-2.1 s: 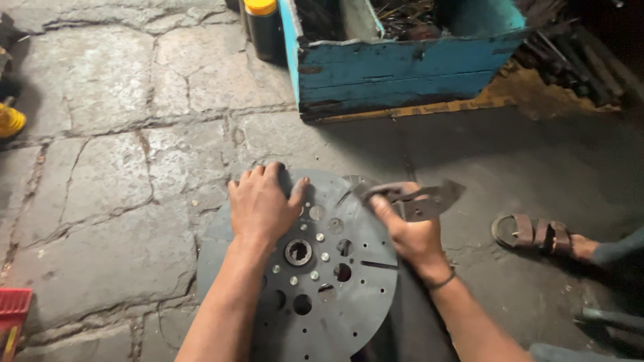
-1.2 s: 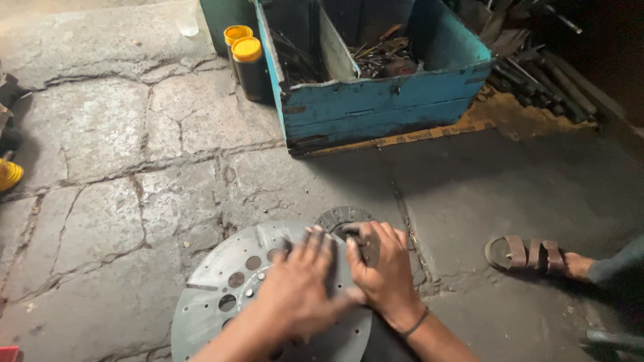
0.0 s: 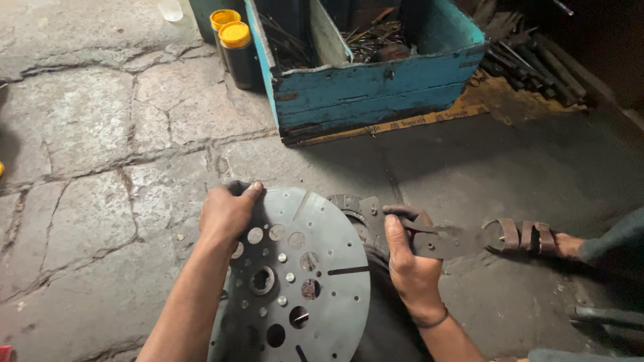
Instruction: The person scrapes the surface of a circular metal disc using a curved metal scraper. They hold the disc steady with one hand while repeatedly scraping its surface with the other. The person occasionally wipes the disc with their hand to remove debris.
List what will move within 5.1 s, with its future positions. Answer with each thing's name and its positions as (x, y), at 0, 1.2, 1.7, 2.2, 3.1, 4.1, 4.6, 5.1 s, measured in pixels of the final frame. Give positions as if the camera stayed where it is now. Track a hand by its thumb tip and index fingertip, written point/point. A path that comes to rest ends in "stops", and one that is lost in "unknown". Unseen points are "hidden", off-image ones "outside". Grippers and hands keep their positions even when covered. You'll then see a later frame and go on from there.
curved metal scraper: (433, 237) (396, 228) (394, 233) (396, 237) (399, 220) (382, 243) (379, 243) (376, 223)
left hand: (257, 187)/(243, 196) (278, 191)/(267, 194) (281, 190)/(268, 194) (280, 189)/(270, 196) (281, 188)/(271, 197) (278, 187)/(269, 195) stops
right hand: (390, 219)/(387, 214) (359, 230)/(357, 220) (355, 240)/(354, 233) (355, 243)/(353, 232) (366, 228)/(367, 221) (344, 251)/(338, 238) (339, 249)/(332, 235) (342, 235)/(337, 224)

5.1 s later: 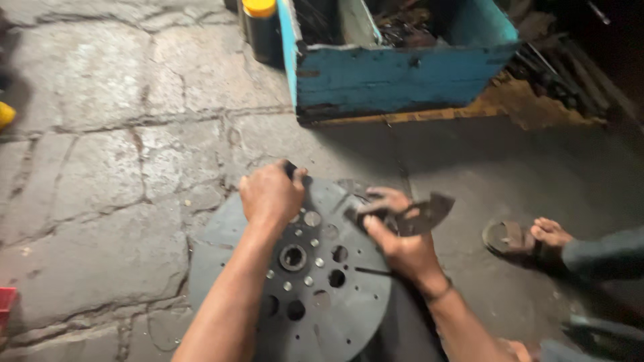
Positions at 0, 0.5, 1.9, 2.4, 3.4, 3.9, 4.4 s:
curved metal scraper: (406, 215) (408, 215) (401, 237) (425, 226) (418, 235) (423, 234) (404, 240)
right hand: (369, 223)/(364, 212) (374, 222)/(370, 212) (362, 234)/(358, 221) (385, 224)/(383, 218) (377, 231)/(372, 219) (388, 235)/(385, 227) (384, 248)/(376, 232)

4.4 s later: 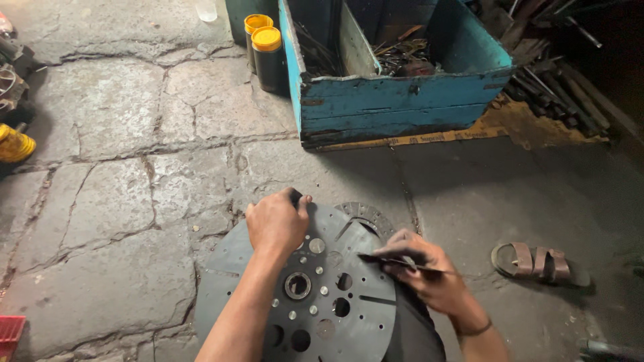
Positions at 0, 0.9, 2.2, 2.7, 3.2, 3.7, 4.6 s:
curved metal scraper: (402, 262) (417, 228) (416, 257) (413, 254) (420, 247) (416, 238) (404, 256)
right hand: (383, 270)/(374, 255) (390, 245)/(397, 242) (379, 261)/(385, 256) (375, 258)/(380, 253) (382, 257)/(387, 255) (385, 250)/(388, 254) (365, 261)/(374, 255)

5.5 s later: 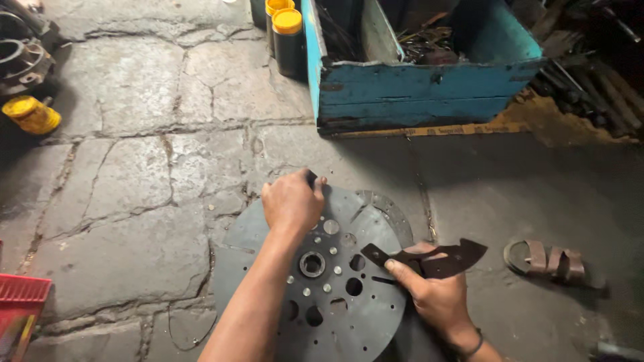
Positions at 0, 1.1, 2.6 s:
curved metal scraper: (430, 260) (422, 250) (421, 208)
right hand: (389, 255)/(394, 252) (383, 244)/(389, 241) (386, 215)/(390, 216)

